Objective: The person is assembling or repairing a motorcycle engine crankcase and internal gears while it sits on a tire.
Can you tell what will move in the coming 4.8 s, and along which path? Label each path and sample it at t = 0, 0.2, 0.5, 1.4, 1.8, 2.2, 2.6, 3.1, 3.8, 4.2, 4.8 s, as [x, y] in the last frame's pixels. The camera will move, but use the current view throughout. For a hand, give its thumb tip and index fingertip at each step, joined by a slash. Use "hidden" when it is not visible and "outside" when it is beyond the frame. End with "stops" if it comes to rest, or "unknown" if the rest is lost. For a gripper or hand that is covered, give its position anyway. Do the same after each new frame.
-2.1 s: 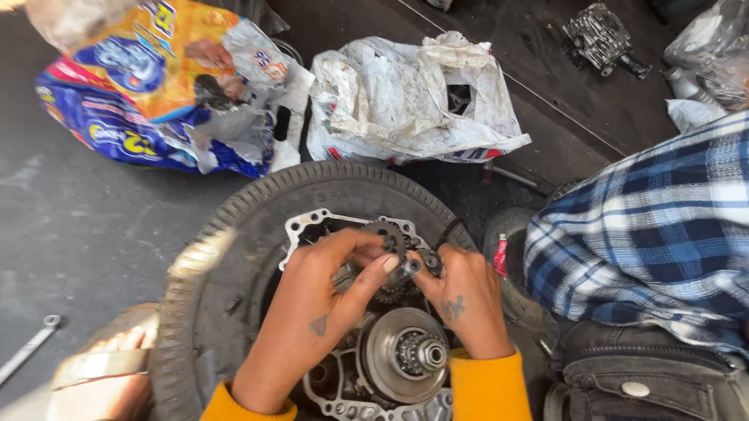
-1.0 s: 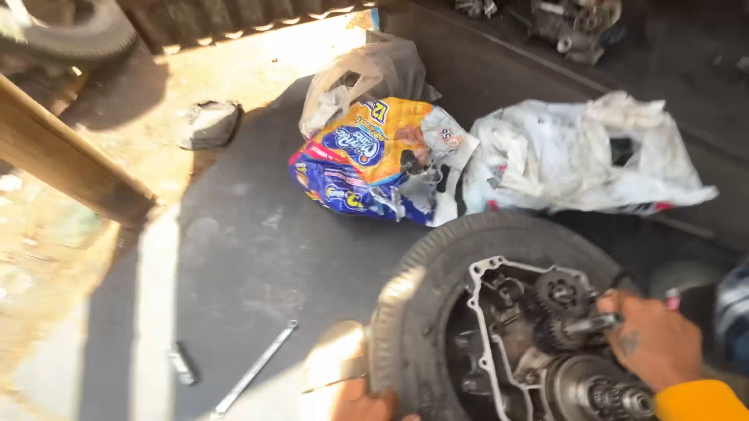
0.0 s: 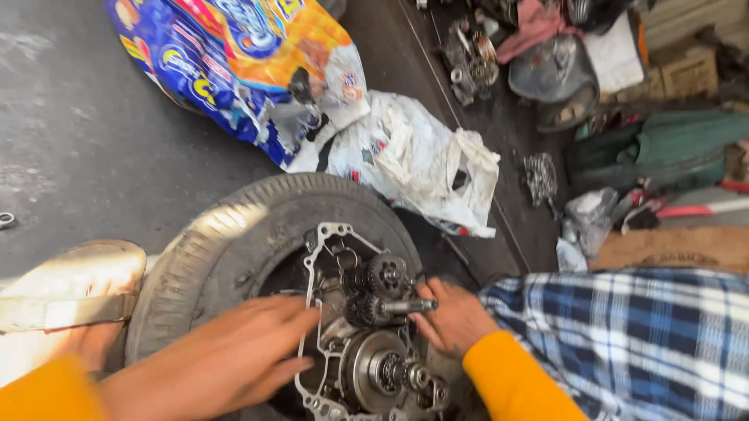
splined steel gear shaft: [392, 309] [437, 314] hidden hidden [433, 311] [441, 311] [436, 311] stops
left hand: [301, 371]/[311, 326] [421, 359]/[442, 301] [459, 336]/[489, 299] [470, 324]/[491, 300] [463, 325]/[476, 307] [457, 319]/[485, 299] [445, 321]/[476, 304] [432, 300]/[418, 286] [420, 278]/[412, 271] [446, 318]/[466, 279] [431, 306]/[434, 291]
right hand: [418, 317]/[424, 293] [434, 321]/[441, 298] [455, 326]/[461, 301] [442, 322]/[437, 286] [445, 334]/[436, 300] [445, 331]/[443, 300] [443, 328]/[437, 298] [442, 330]/[444, 299] [432, 319]/[451, 309] [436, 318]/[448, 296] [428, 323]/[443, 301]

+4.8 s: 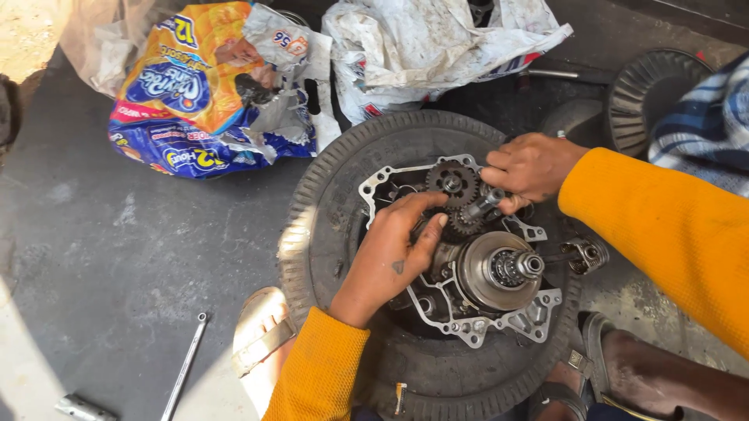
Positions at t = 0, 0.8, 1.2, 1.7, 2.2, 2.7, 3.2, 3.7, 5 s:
splined steel gear shaft: [480, 207] [480, 207] [480, 200] [485, 198] stops
left hand: [446, 219]/[447, 197] [415, 199]/[418, 185] [474, 213]/[469, 155] [490, 213]/[496, 183] [489, 209]/[501, 175] [486, 210]/[501, 184] [510, 209]/[480, 185] [495, 208]/[517, 183] [483, 210]/[492, 164]
right hand: [500, 208]/[502, 176] [502, 218]/[505, 177] [495, 213]/[483, 174] [499, 207]/[495, 179] [504, 206]/[488, 188] [502, 208]/[488, 175] [494, 207]/[507, 180] [500, 205]/[521, 194] [500, 207]/[489, 172]

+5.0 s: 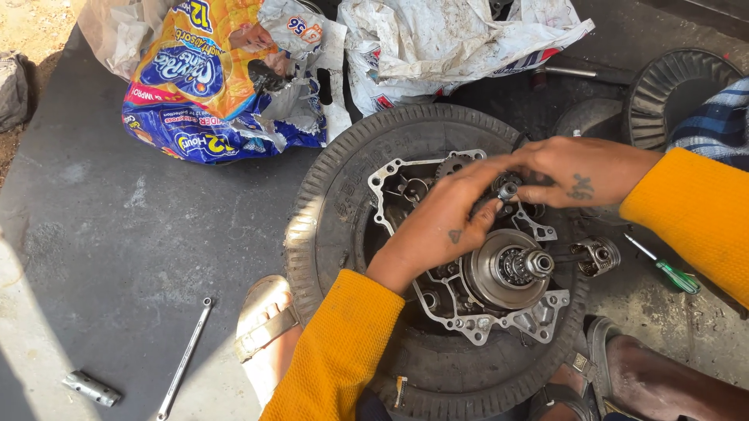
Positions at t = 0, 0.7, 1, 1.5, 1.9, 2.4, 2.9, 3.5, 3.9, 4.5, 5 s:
splined steel gear shaft: [503, 194] [506, 193] [501, 197] [505, 196] [502, 196] [499, 195] [501, 195] [490, 194] [500, 195] [489, 202] [489, 202]
left hand: [498, 203]/[510, 156] [525, 207]/[497, 186] [504, 208]/[525, 174] [506, 211]/[519, 178] [515, 205]/[487, 191] [499, 204]/[475, 186] [505, 211]/[520, 161] [517, 209]/[483, 181] [514, 207]/[516, 184] [455, 162]/[456, 176] [469, 186]/[461, 193]
right hand: [514, 202]/[505, 166] [506, 191]/[521, 181] [509, 189]/[521, 177] [508, 190]/[537, 182] [524, 198]/[542, 184] [519, 203]/[524, 176] [516, 189]/[524, 172] [507, 192]/[529, 176] [517, 198]/[532, 185] [513, 204]/[517, 178] [508, 208]/[504, 176]

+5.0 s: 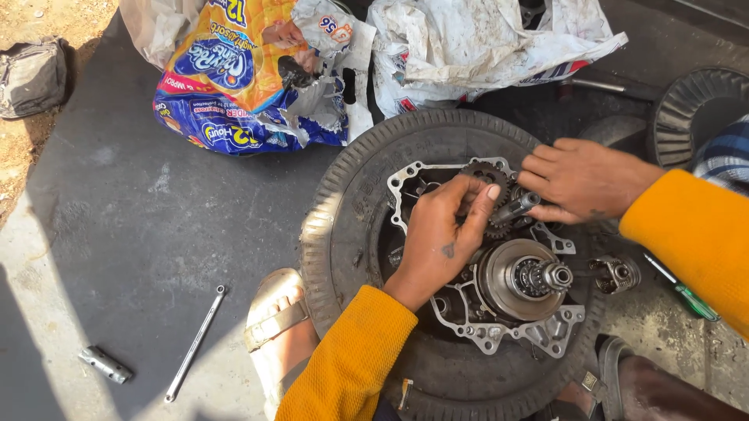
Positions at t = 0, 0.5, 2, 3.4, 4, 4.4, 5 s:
splined steel gear shaft: [513, 209] [513, 209] [520, 198] [523, 197] [514, 204] [514, 204] [529, 199]
left hand: [498, 187]/[487, 194] [472, 196]/[466, 201] [522, 211]/[537, 188] [528, 206]/[490, 211] [479, 205]/[463, 215] [484, 205]/[473, 197] [518, 214]/[550, 190]
right hand: [531, 213]/[529, 180] [534, 215]/[536, 176] [545, 212]/[532, 171] [573, 211]/[521, 195] [579, 205]/[517, 177] [552, 207]/[517, 174] [542, 210]/[525, 177]

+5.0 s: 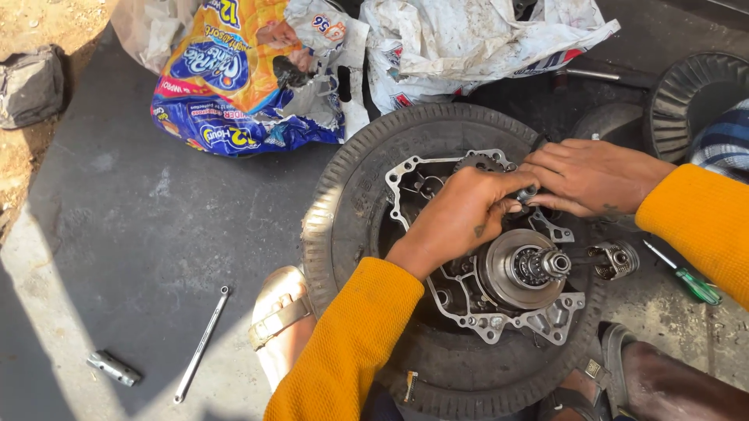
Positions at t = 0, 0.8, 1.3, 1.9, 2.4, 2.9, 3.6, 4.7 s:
splined steel gear shaft: [523, 194] [524, 193] [525, 192] [520, 196] [510, 202] stops
left hand: [510, 209]/[542, 185] [524, 208]/[540, 181] [541, 200]/[534, 156] [552, 215]/[530, 148] [489, 209]/[478, 188] [367, 211]/[374, 202] [340, 250]/[337, 236] [284, 301]/[260, 291]
right hand: [536, 206]/[519, 172] [545, 206]/[519, 175] [544, 210]/[518, 175] [542, 207]/[519, 175] [533, 207]/[515, 170] [532, 208]/[516, 172] [526, 202]/[524, 171] [520, 208]/[539, 176]

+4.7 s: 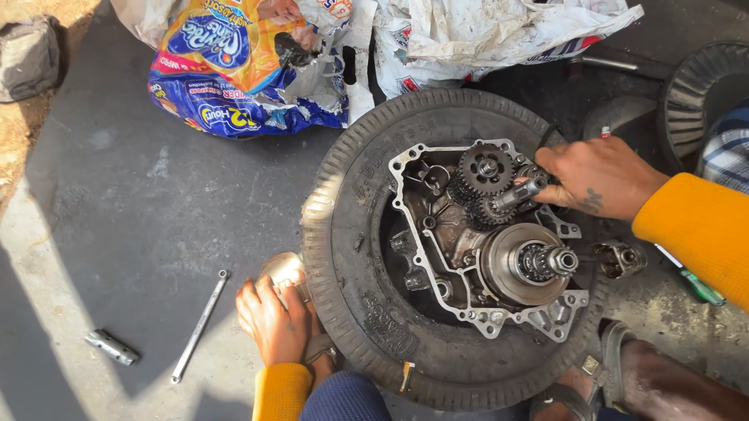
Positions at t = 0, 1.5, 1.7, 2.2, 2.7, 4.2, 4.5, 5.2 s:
splined steel gear shaft: [517, 194] [517, 194] [517, 194] [517, 194] [517, 194] [534, 188] stops
left hand: [290, 288]/[266, 276] [291, 286]/[266, 282] [292, 288]/[268, 283] [292, 286]/[270, 281] [291, 286]/[269, 281] [551, 219]/[564, 167] [546, 205]/[521, 182] [565, 226]/[540, 166]
right hand: [535, 203]/[557, 170] [535, 200]/[558, 171] [543, 200]/[562, 168] [550, 198]/[558, 172] [536, 188]/[572, 191] [539, 207]/[534, 164] [534, 208]/[546, 166] [538, 205]/[536, 161]

